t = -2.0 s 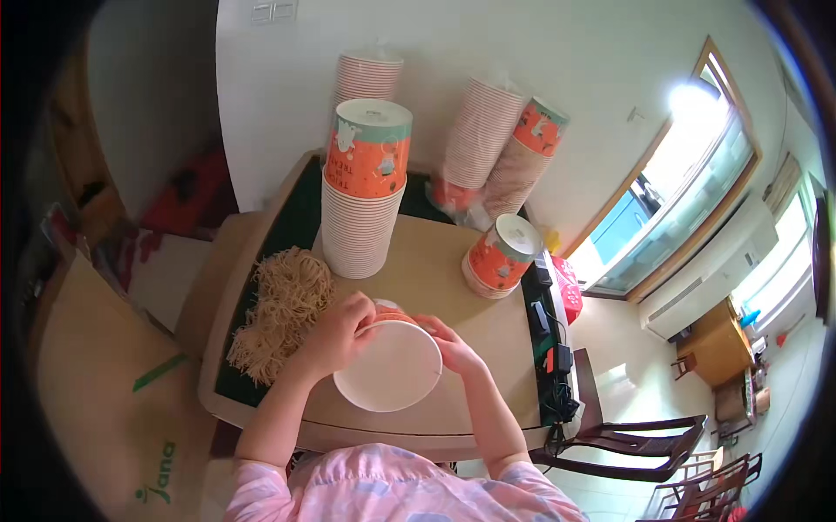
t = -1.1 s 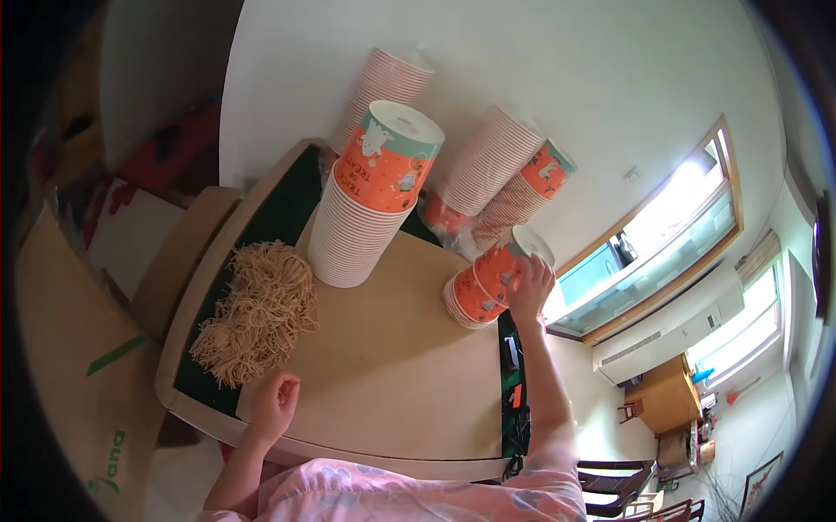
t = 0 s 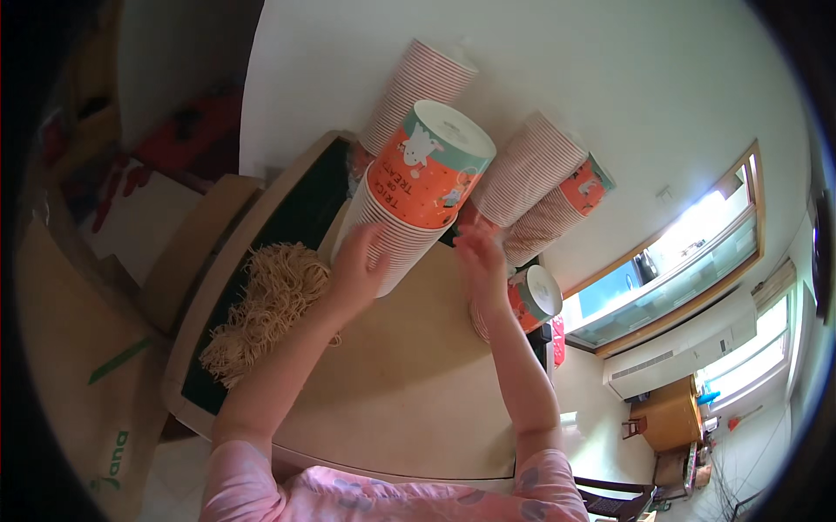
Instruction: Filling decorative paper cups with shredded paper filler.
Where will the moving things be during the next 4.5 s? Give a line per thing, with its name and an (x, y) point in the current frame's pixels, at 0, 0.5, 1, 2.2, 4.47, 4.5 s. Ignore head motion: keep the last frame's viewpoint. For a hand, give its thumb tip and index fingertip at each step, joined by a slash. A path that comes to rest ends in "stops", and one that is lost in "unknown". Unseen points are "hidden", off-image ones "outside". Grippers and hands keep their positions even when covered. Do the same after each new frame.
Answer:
orange Halloween paper bucket: (430, 164) (431, 165) (429, 162) (408, 330) (398, 379) (398, 379)
left hand: (387, 251)/(385, 229) (360, 186)/(365, 187) (364, 185)/(364, 188) (354, 282)/(348, 251) (278, 336)/(273, 334) (277, 330)/(270, 328)
right hand: (460, 246)/(462, 231) (467, 217)/(459, 214) (455, 217)/(451, 219) (482, 343)/(480, 336) (454, 403)/(454, 395) (454, 403)/(454, 395)

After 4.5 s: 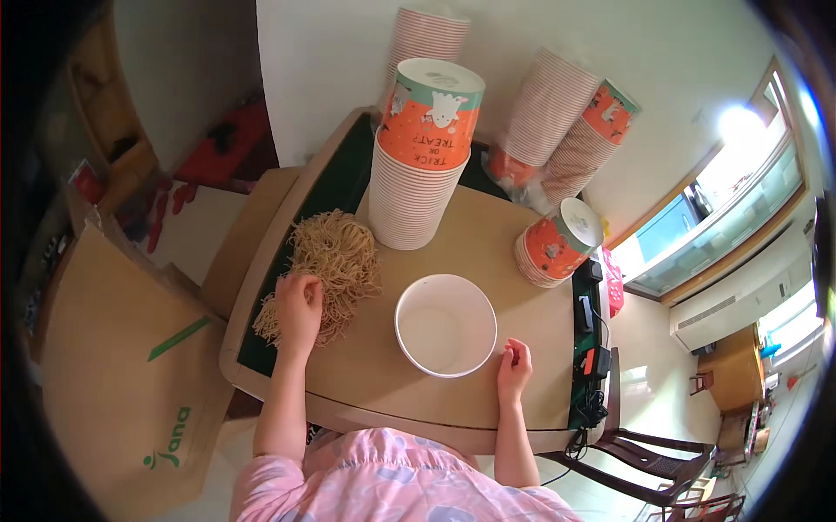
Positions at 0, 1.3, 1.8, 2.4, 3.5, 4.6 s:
orange Halloween paper bucket: (445, 326) (445, 326) (445, 326) (445, 326) (420, 313) (440, 318)
tan paper twine strand: hidden (262, 211) (388, 290) (401, 317) (447, 359) (474, 397)
left hand: (320, 287)/(314, 286) (221, 129)/(232, 127) (382, 301)/(378, 298) (339, 295)/(340, 284) (436, 359)/(442, 350) (469, 363)/(472, 359)
right hand: (511, 351)/(510, 342) (509, 348)/(506, 343) (411, 314)/(401, 297) (506, 315)/(497, 318) (452, 368)/(445, 363) (473, 357)/(468, 357)

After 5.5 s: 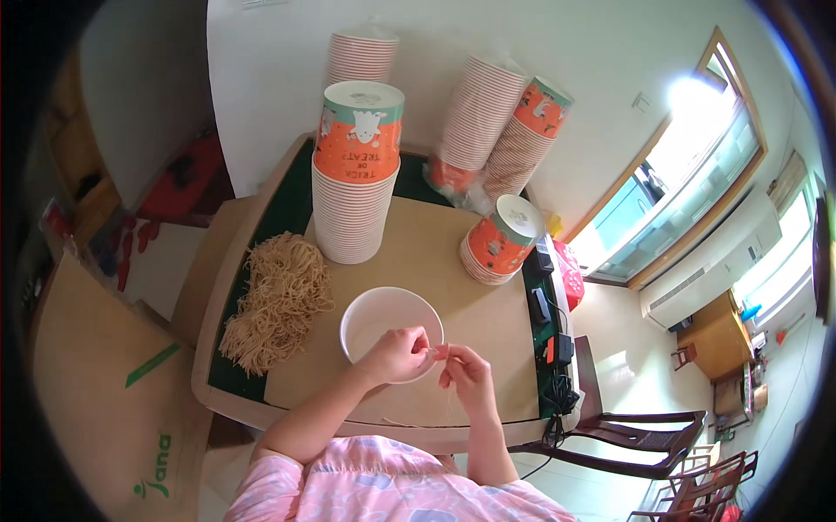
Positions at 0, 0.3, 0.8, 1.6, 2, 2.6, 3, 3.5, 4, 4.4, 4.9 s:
tan paper twine strand: (432, 356) (424, 348) (425, 347) (423, 336) (421, 347) (427, 348) stops
left hand: (426, 353)/(422, 350) (421, 351)/(417, 348) (432, 345)/(429, 339) (416, 322)/(417, 329) (419, 348)/(416, 342) (426, 345)/(424, 347) (428, 342)/(422, 356) (432, 341)/(420, 354) (429, 344)/(421, 350) (429, 341)/(424, 346) (431, 344)/(429, 350)
right hand: (447, 358)/(440, 352) (429, 354)/(429, 339) (429, 349)/(428, 335) (430, 349)/(429, 339) (427, 351)/(428, 346) (432, 350)/(435, 347) (428, 349)/(431, 347) (425, 353)/(427, 352) (428, 356)/(429, 354) (432, 353)/(434, 352) (434, 352)/(435, 351)

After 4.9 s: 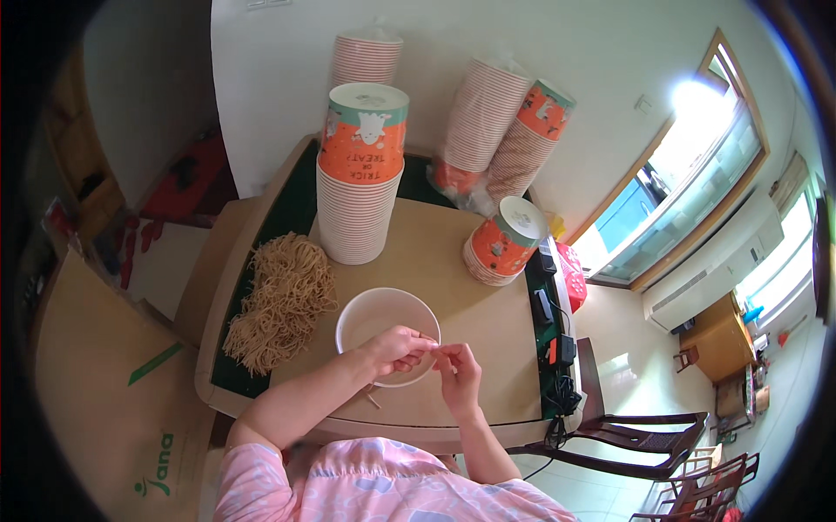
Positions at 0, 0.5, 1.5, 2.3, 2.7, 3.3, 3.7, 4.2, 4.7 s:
left hand: (434, 345)/(432, 351) (432, 339)/(428, 346) (431, 347)/(434, 352) (431, 364)/(431, 360) (422, 347)/(424, 351) (431, 369)/(426, 366) (434, 373)/(429, 369) (428, 368)/(425, 364) (428, 364)/(423, 359)

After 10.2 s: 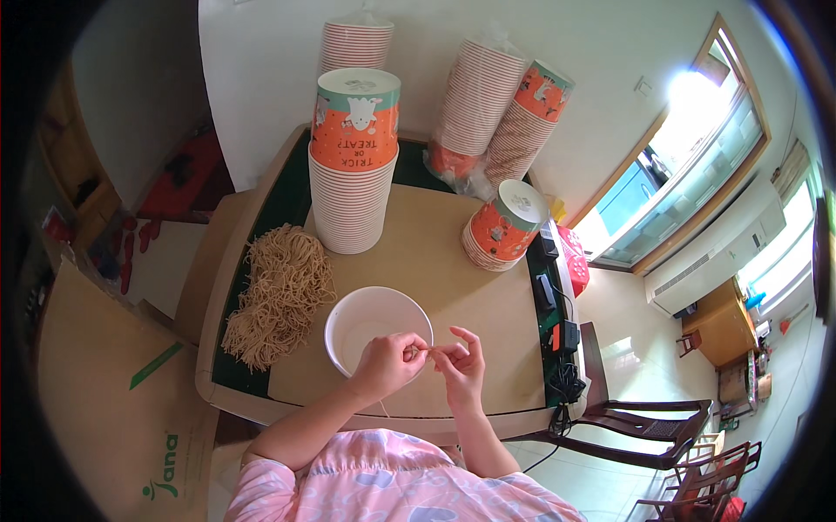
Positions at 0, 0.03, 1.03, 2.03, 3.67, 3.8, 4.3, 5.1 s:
tan paper twine strand: (428, 351) (428, 351) (425, 352) (420, 354) (405, 354) stops
left hand: (424, 354)/(421, 352) (424, 354)/(421, 352) (423, 358)/(419, 354) (413, 351)/(410, 351) (404, 356)/(408, 343) (403, 356)/(406, 340) (400, 353)/(404, 343) (408, 353)/(408, 349)
right hand: (434, 353)/(451, 329) (434, 353)/(450, 329) (432, 351)/(447, 329) (428, 353)/(442, 331) (413, 359)/(416, 349) stops

